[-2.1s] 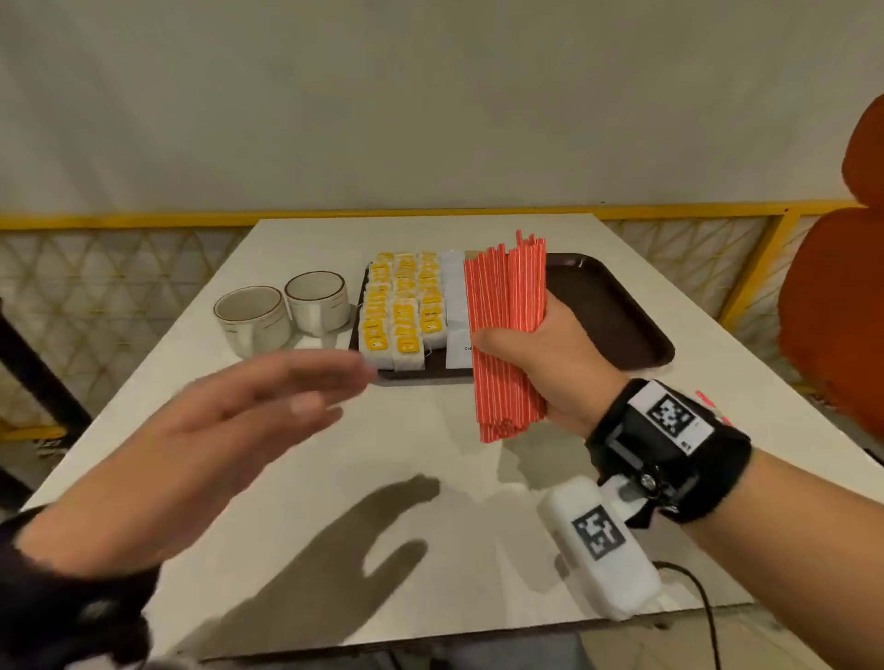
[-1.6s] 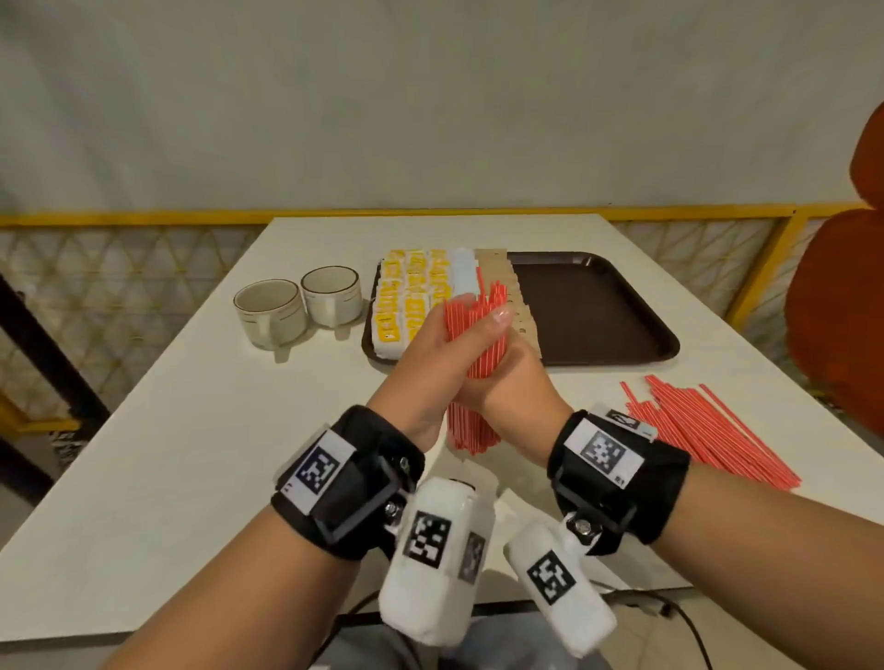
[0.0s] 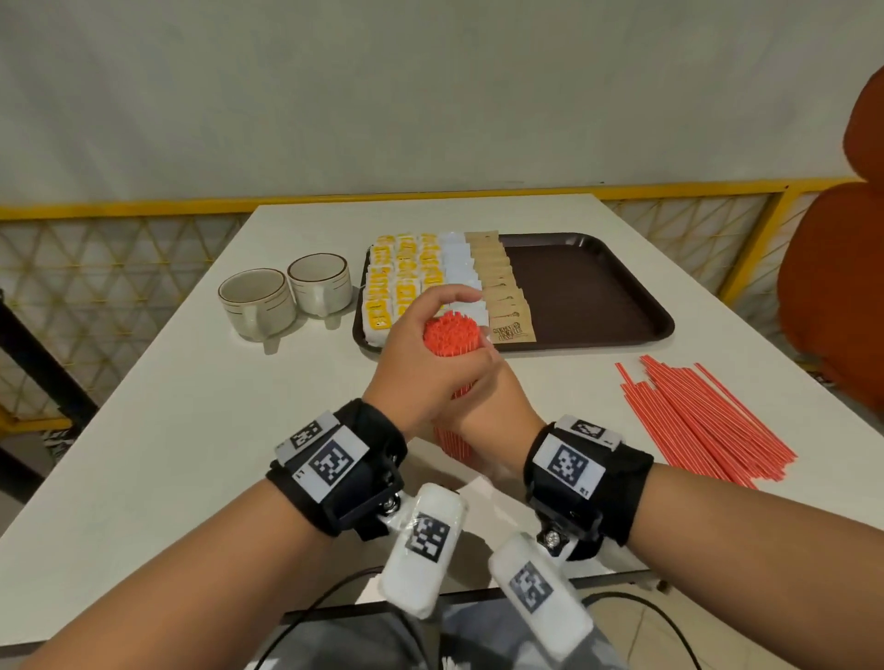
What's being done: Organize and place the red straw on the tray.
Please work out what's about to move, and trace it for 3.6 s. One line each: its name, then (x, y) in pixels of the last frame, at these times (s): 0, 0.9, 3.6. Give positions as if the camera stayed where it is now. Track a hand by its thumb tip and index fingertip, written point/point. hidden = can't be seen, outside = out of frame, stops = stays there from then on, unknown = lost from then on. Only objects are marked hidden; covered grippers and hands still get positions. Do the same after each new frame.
thick bundle of red straws: (452, 352) (453, 352) (581, 248)
left hand: (493, 349)/(487, 305) (490, 346)/(480, 322) (545, 244)/(545, 254)
right hand: (411, 378)/(409, 354) (412, 422)/(414, 374) (591, 272)/(600, 244)

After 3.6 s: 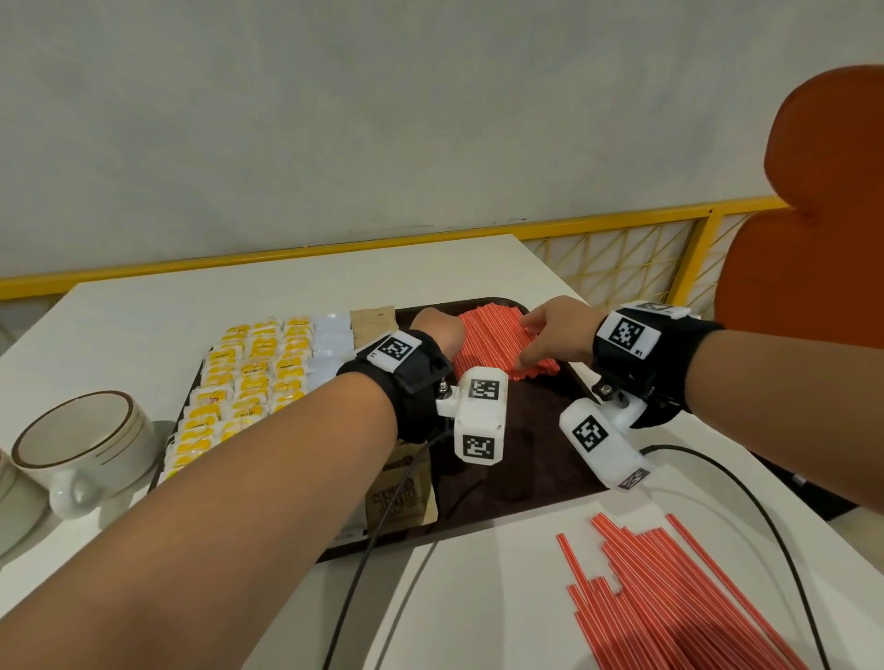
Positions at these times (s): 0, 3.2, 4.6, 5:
thin bundle of red straws: (670, 601) (313, 655) (364, 445) (455, 321)
right hand: (512, 368)/(522, 321) outside (290, 530)/(303, 527) (432, 367)/(432, 378)

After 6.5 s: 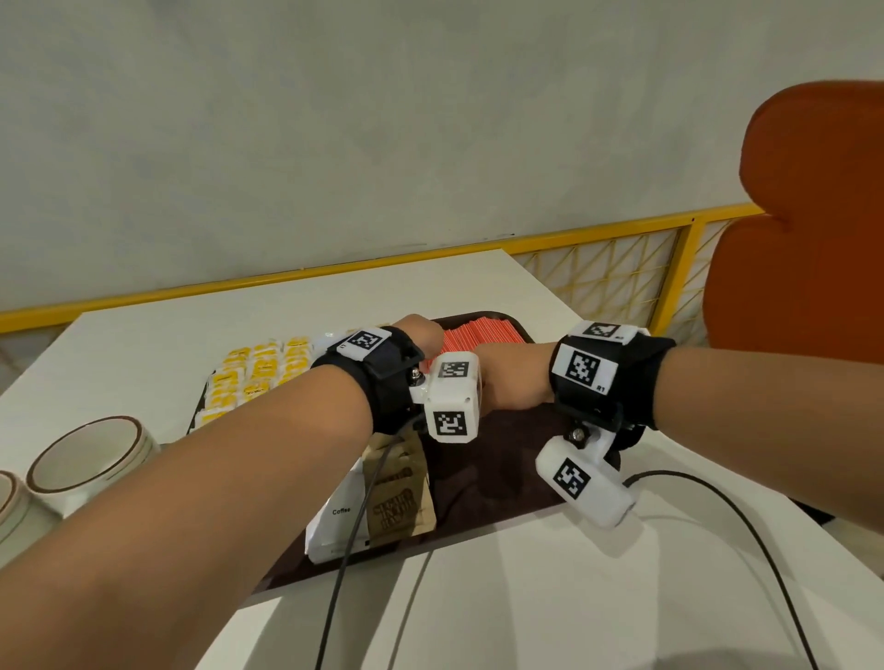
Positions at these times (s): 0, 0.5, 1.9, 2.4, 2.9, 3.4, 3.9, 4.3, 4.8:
thick bundle of red straws: (481, 336) (486, 338) hidden (461, 328) (462, 339) (465, 341) (459, 347) (461, 335) (449, 338)
left hand: (431, 344)/(427, 356) (414, 321)/(431, 337) unknown
right hand: (465, 411)/(466, 417) (443, 417)/(418, 409) unknown

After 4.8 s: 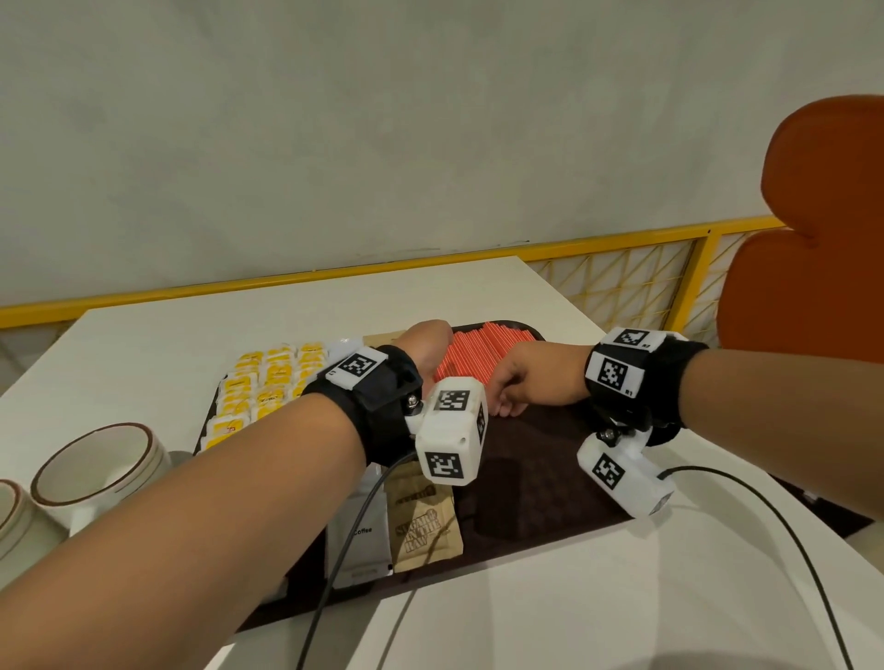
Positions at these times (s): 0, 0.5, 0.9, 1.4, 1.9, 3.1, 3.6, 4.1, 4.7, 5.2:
thick bundle of red straws: (481, 352) (489, 358) (491, 359) (494, 360) (468, 274) stops
dark brown tray with sachets: (418, 456) (418, 456) (418, 456) (418, 456) (418, 456) (470, 364) (420, 307) (415, 294) stops
cream cup with brown rim: (19, 525) (19, 525) (19, 525) (19, 525) (19, 525) (19, 525) hidden hidden (0, 529) (142, 424)
white cup with brown rim: (98, 471) (98, 471) (98, 471) (98, 471) (98, 471) (98, 471) hidden hidden (73, 463) (242, 406)
left hand: (443, 343)/(452, 348) (455, 347)/(470, 360) (456, 352)/(464, 354) (454, 345)/(457, 350) (312, 354)/(344, 355) unknown
right hand: (505, 392)/(486, 407) (534, 397)/(515, 412) (551, 390)/(534, 412) (559, 385)/(539, 405) (575, 360)/(554, 372) (611, 362)/(631, 368) (538, 304)/(554, 312) (542, 267)/(548, 287) (54, 539)/(76, 434) (250, 446)/(232, 381)

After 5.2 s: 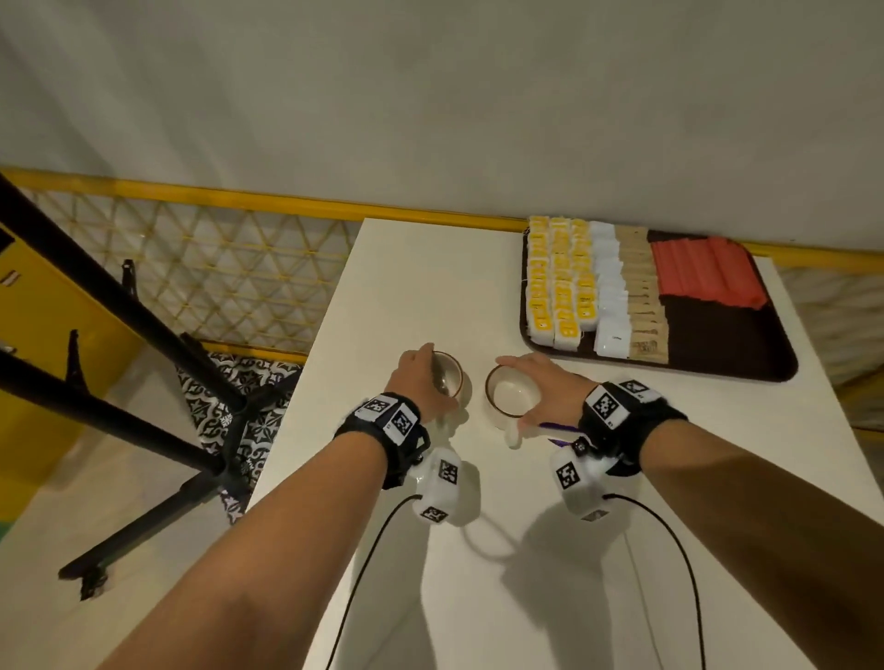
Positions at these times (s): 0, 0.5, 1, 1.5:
cream cup with brown rim: (442, 377) (446, 370) (441, 330) (436, 226)
white cup with brown rim: (512, 394) (518, 388) (497, 349) (486, 246)
left hand: (459, 405)/(428, 345) (471, 408)/(469, 414) (432, 373)/(448, 379) (424, 267)/(436, 270)
right hand: (517, 429)/(500, 361) (501, 428)/(503, 423) (507, 383)/(501, 398) (494, 287)/(482, 293)

